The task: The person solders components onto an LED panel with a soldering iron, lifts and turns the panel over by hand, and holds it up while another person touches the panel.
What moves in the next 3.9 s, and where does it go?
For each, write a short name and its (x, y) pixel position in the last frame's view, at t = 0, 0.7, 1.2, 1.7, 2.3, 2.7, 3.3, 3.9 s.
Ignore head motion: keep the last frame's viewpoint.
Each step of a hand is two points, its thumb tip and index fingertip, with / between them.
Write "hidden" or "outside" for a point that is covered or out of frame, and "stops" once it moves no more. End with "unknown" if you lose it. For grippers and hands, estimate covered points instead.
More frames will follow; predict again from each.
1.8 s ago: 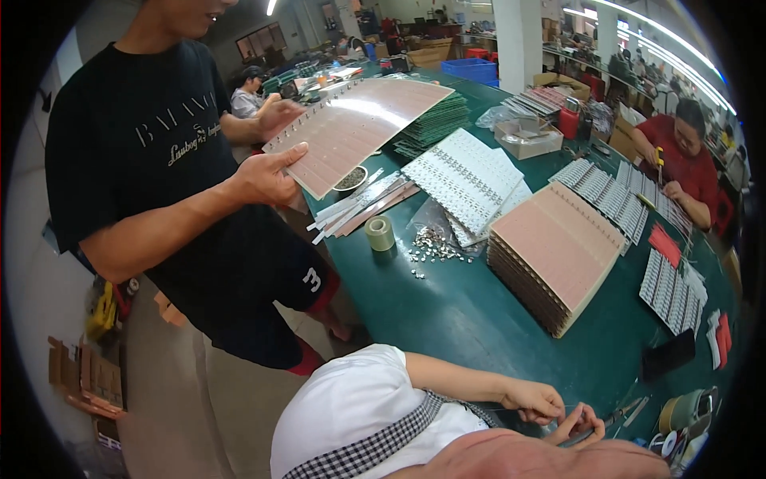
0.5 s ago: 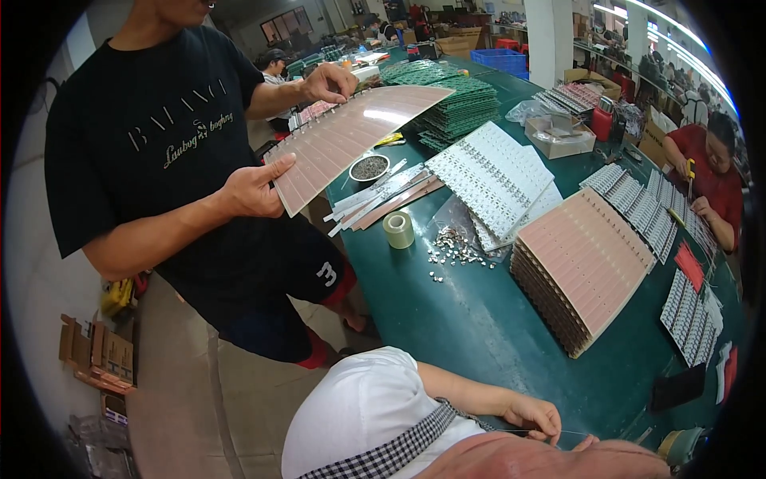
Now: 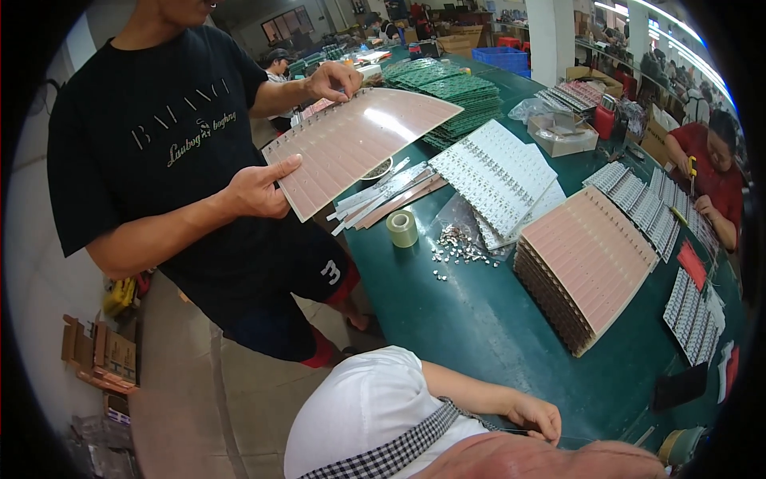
soldering iron with dark handle: hidden hidden hidden hidden (599, 468) (610, 457) (578, 475) (593, 469)
thin piece of solder wire: (570, 438) (568, 445) (566, 449) (566, 454) hidden hidden hidden (570, 446)
left hand: (556, 438)/(547, 449) (547, 449)/(538, 459) (544, 453)/(535, 463) (536, 458)/(528, 469) (548, 457)/(565, 445) (528, 475)/outside (518, 469)/(516, 474) (545, 450)/(542, 442)
right hand: (597, 444)/(605, 456) (601, 446)/(608, 457) (606, 450)/(614, 462) (609, 448)/(619, 456) (604, 446)/(614, 450) (584, 443)/(600, 451) (542, 460)/(557, 471) (581, 455)/(591, 456)

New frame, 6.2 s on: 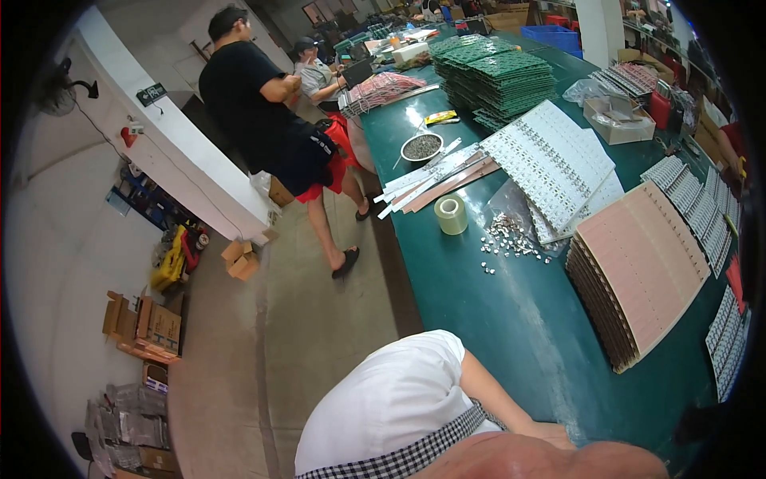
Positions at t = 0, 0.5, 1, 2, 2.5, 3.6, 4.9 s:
left hand: (558, 465)/(561, 456) (552, 469)/(556, 465) (552, 469)/(553, 468) (555, 470)/(557, 464) (555, 471)/(557, 472) (482, 357)/(500, 352) (609, 197)/(605, 199)

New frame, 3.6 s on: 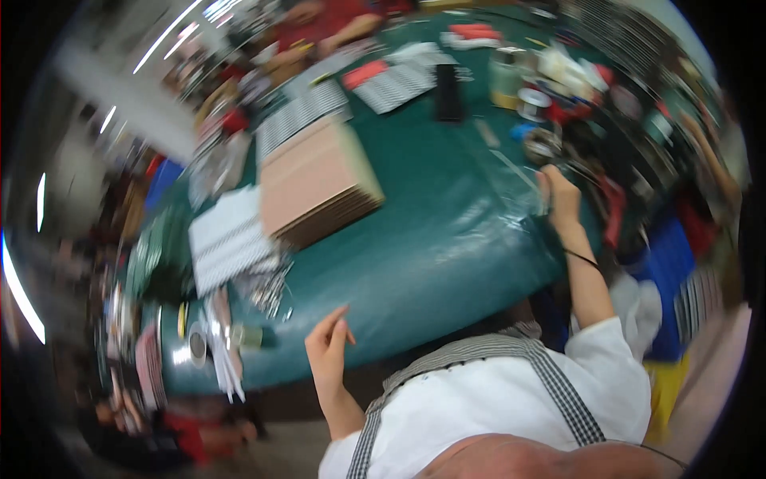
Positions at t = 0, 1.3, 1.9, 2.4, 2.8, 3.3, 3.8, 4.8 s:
LED panel with white front and copper-pink back: (309, 176) (309, 176) (311, 172) (306, 157) (341, 195) (401, 237) (390, 234) (403, 245)
soldering iron with dark handle: hidden hidden (388, 138) (410, 109) (489, 137) (545, 174) (536, 171) (519, 194)
left hand: (345, 322)/(345, 308) (273, 199)/(275, 203) (280, 187)/(282, 187) (275, 172)/(274, 169) (309, 244)/(299, 239) (319, 252)/(316, 243) (313, 247)/(313, 241) (319, 198)/(325, 199)
right hand: (544, 178)/(549, 181) (361, 151)/(361, 138) (374, 134)/(374, 126) (388, 116)/(391, 100) (463, 155)/(468, 130) (518, 183)/(524, 162) (508, 180)/(514, 157) (494, 198)/(506, 187)

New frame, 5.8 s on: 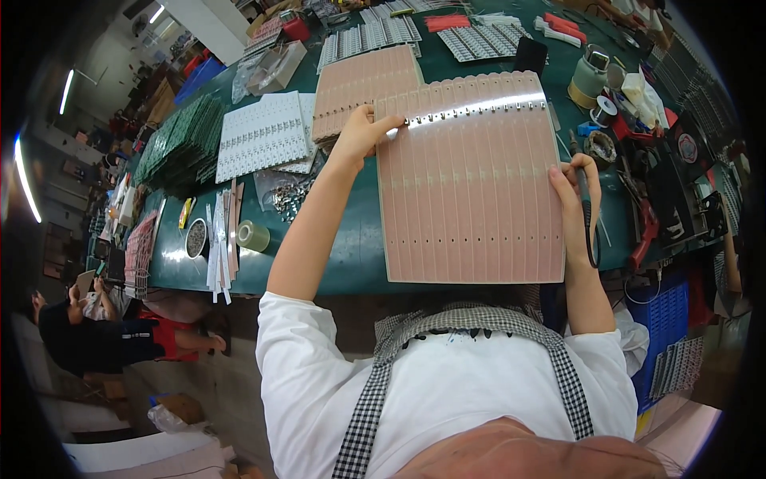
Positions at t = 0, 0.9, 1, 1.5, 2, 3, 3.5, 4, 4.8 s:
LED panel with white front and copper-pink back: (472, 175) (471, 174) (471, 172) (485, 152) (472, 150) (461, 142) (445, 133) (443, 124) (465, 151)
soldering iron with dark handle: (580, 177) (579, 174) (577, 171) (592, 139) (598, 128) (588, 120) (570, 128) (574, 129) (582, 141)
left hand: (401, 118)/(389, 116) (402, 117)/(389, 113) (400, 114)/(388, 113) (380, 123)/(389, 113) (362, 121)/(373, 113) (357, 122)/(369, 112) (360, 150)/(353, 129) (366, 154)/(354, 138) (366, 171)/(369, 164)
right hand: (555, 169)/(568, 165) (554, 166)/(565, 161) (553, 163)/(565, 158) (571, 128)/(574, 126) (567, 113)/(573, 111) (561, 108)/(568, 106) (543, 121)/(554, 115) (544, 126)/(552, 106) (561, 144)/(564, 139)

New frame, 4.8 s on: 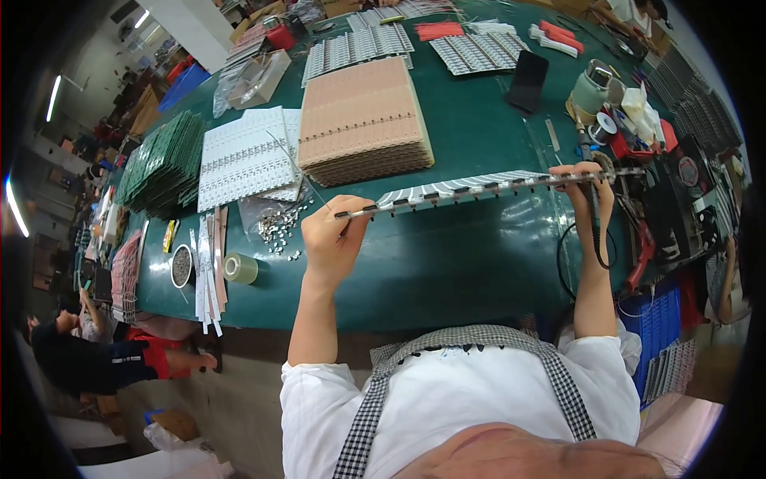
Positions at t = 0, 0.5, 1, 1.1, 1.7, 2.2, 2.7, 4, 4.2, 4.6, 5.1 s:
LED panel with white front and copper-pink back: (469, 188) (474, 196) (477, 203) (481, 214) (497, 249) (492, 252) (487, 246) stops
soldering iron with dark handle: (589, 174) (588, 171) (585, 159) (594, 177) (585, 220) (565, 224) (559, 213) (545, 221) stops
left hand: (362, 210)/(366, 205) (357, 218)/(368, 205) (356, 216)/(365, 210) (365, 227)/(371, 219) (407, 247)/(414, 245) (419, 261)/(421, 259) (413, 259)/(416, 256) (412, 262)/(417, 258) stops
right hand: (566, 176)/(570, 171) (563, 183)/(568, 177) (563, 191)/(565, 187) (572, 202)/(570, 198) (570, 247)/(569, 243) (561, 253)/(559, 248) (556, 242)/(553, 236) stops

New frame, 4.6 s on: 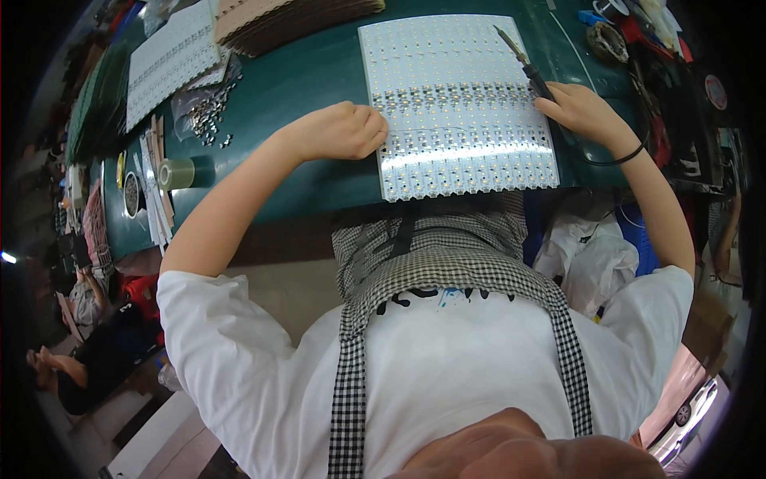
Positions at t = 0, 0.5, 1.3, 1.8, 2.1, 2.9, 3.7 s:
soldering iron with dark handle: (535, 78) (534, 79) (618, 187) (585, 235) (579, 143) hidden hidden
thin piece of solder wire: (413, 131) (412, 135) (529, 218) (506, 191) (513, 189) hidden hidden
left hand: (364, 127)/(363, 123) (365, 130)/(367, 123) (490, 275)/(475, 254) (506, 214)/(508, 213) (500, 208)/(495, 216) (324, 147)/(321, 152) (322, 148)/(318, 149)
right hand: (551, 109)/(547, 102) (553, 111)/(547, 104) (557, 211)/(603, 215) (532, 197)/(562, 204) (535, 176)/(565, 178) (600, 95)/(602, 89) (593, 96)/(594, 86)

